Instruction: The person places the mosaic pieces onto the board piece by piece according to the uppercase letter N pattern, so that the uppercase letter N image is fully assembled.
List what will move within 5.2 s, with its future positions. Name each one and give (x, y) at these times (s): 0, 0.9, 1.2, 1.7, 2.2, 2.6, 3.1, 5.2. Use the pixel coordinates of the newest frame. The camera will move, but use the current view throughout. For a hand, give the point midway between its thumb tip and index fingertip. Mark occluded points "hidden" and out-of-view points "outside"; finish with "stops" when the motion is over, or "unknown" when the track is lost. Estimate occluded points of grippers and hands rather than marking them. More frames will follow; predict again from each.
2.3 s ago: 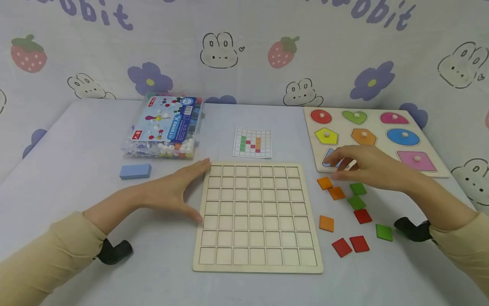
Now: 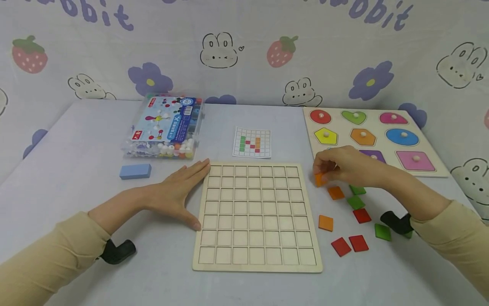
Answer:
orange square tile: (319, 179) (279, 185) (271, 190) (269, 192) stops
right hand: (316, 177) (278, 182) (271, 184) (270, 186) (270, 188) (270, 189) (270, 187) (328, 189)

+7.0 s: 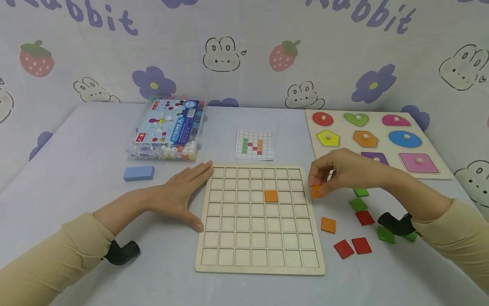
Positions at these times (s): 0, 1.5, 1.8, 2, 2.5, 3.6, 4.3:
orange square tile: (316, 191) (272, 209) stops
right hand: (312, 188) (272, 201) (273, 201) (273, 201) (272, 202) (306, 191) (322, 212)

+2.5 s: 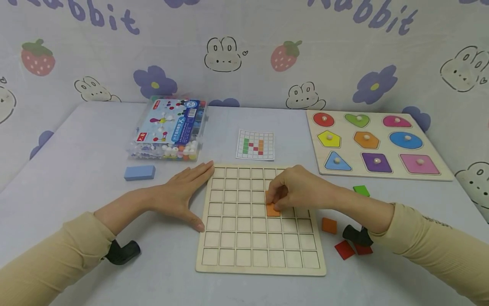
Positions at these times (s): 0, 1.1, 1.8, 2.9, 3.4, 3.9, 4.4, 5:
orange square tile: (329, 225) (329, 225) (329, 225) (330, 225) (329, 216) (309, 212) (286, 211) (276, 218)
right hand: (273, 203) (307, 192) (323, 212) (325, 219) (325, 211) (304, 208) (283, 206) (276, 208)

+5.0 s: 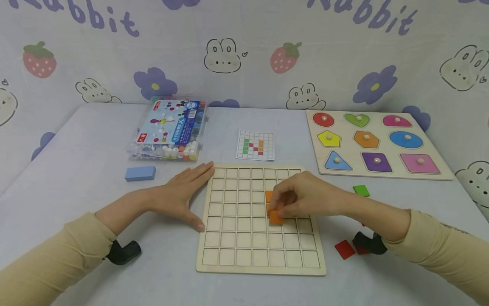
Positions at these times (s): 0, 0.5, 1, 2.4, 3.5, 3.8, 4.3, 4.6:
red square tile: (345, 249) (345, 249) (345, 249) (345, 249) (345, 249) (344, 250) (337, 240) (334, 234)
right hand: (276, 208) (275, 213) (275, 214) (298, 204) (337, 238) (336, 241) (333, 234) (331, 227)

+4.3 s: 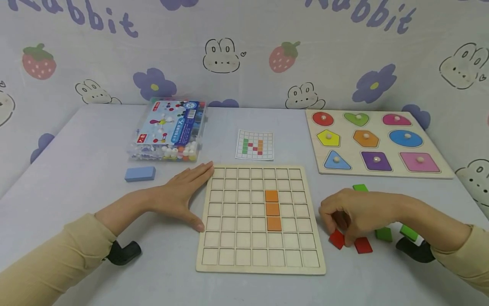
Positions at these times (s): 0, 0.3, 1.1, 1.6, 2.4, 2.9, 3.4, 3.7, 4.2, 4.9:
red square tile: (337, 239) (333, 233) (300, 223) (279, 223) (275, 234) (275, 239) stops
right hand: (332, 233) (331, 226) (295, 217) (278, 215) (275, 224) (276, 228) (277, 230) (277, 230) (279, 225) (317, 216)

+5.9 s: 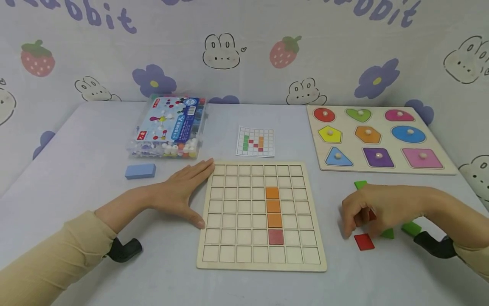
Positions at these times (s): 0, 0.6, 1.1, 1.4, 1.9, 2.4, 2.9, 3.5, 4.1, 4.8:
red square tile: (364, 241) (361, 242) (355, 236) (343, 225) (311, 210) (281, 212) (266, 214) (260, 219) stops
right hand: (352, 231) (350, 234) (349, 228) (337, 220) (306, 208) (280, 207) (265, 206) (262, 209) (262, 212) (269, 196)

